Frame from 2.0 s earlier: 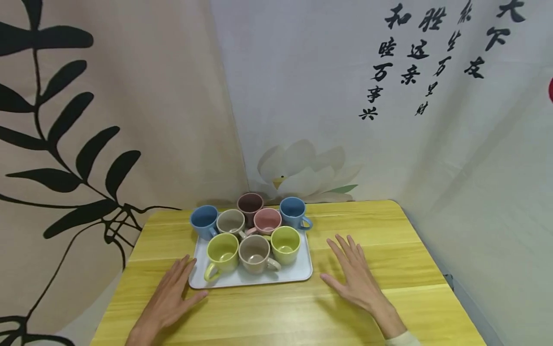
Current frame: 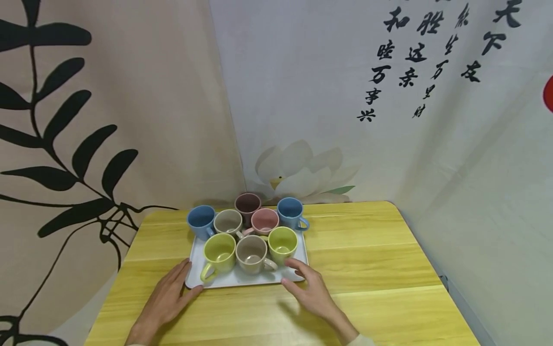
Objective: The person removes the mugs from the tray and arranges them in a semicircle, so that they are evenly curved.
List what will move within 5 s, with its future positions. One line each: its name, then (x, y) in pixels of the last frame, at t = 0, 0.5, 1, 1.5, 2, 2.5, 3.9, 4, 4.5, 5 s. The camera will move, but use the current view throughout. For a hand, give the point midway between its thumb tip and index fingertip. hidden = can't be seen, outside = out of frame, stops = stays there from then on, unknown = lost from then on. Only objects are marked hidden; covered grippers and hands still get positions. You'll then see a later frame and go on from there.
beige mug: (251, 254) (251, 254) (251, 254) (251, 254) (251, 254) (252, 254) (261, 262) (264, 262) (284, 261) (308, 256)
right hand: (279, 270) (271, 269) (267, 267) (265, 265) (265, 265) (265, 266) (279, 271) (282, 271) (303, 271) (327, 268)

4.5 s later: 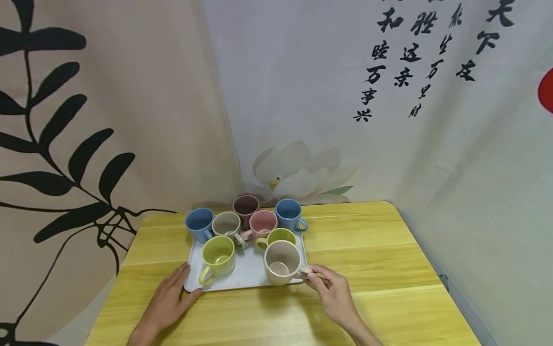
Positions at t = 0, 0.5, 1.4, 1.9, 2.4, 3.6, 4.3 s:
beige mug: (283, 262) (306, 257) (329, 237) (331, 230) (327, 228) stops
right hand: (301, 272) (326, 269) (346, 247) (346, 238) (341, 235) (339, 230) (340, 223)

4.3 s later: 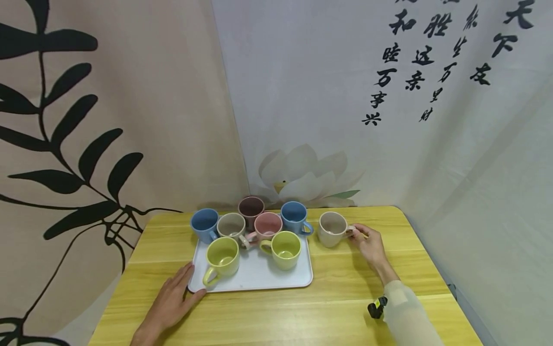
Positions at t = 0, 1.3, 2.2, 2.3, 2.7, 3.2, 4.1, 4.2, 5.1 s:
right hand: (346, 228) (344, 221) (344, 219) (344, 219) (344, 220) (346, 224) (338, 241) (334, 243) (321, 241)

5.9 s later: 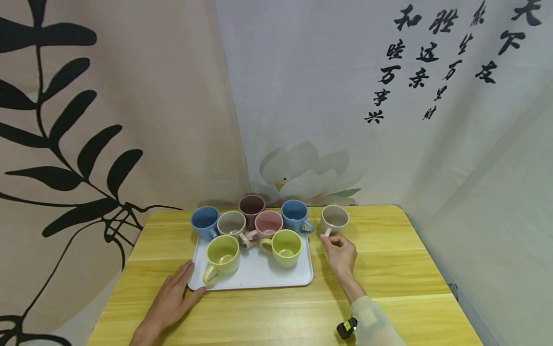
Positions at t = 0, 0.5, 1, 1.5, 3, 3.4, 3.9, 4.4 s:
right hand: (318, 238) (319, 237) (324, 236) (325, 233) (301, 224) stops

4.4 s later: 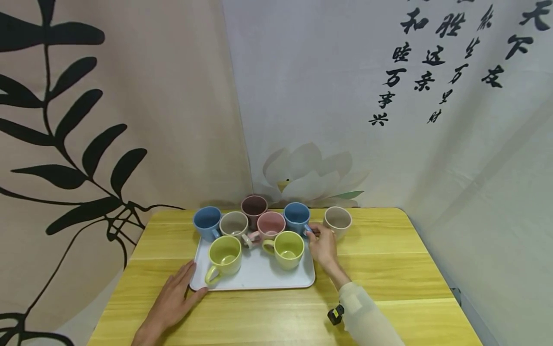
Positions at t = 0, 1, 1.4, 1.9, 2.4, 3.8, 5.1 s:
blue mug: (296, 217) (303, 214) (308, 211) (318, 211) (332, 217) (378, 225) (367, 226)
right hand: (302, 228) (310, 225) (316, 223) (327, 225) (342, 232) (388, 239) (374, 236)

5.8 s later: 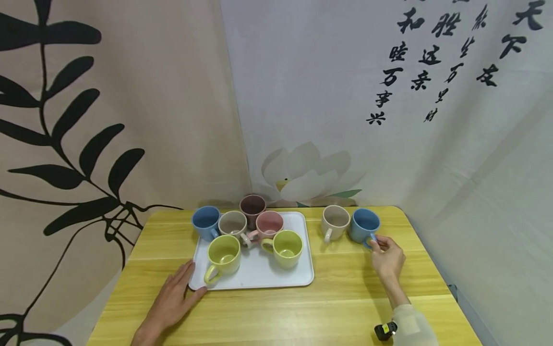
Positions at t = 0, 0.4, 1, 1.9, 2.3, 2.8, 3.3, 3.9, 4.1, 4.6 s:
right hand: (368, 238) (363, 239) (356, 240) (353, 239) (353, 239) (353, 239) (354, 239) (358, 241) (354, 242) (329, 249)

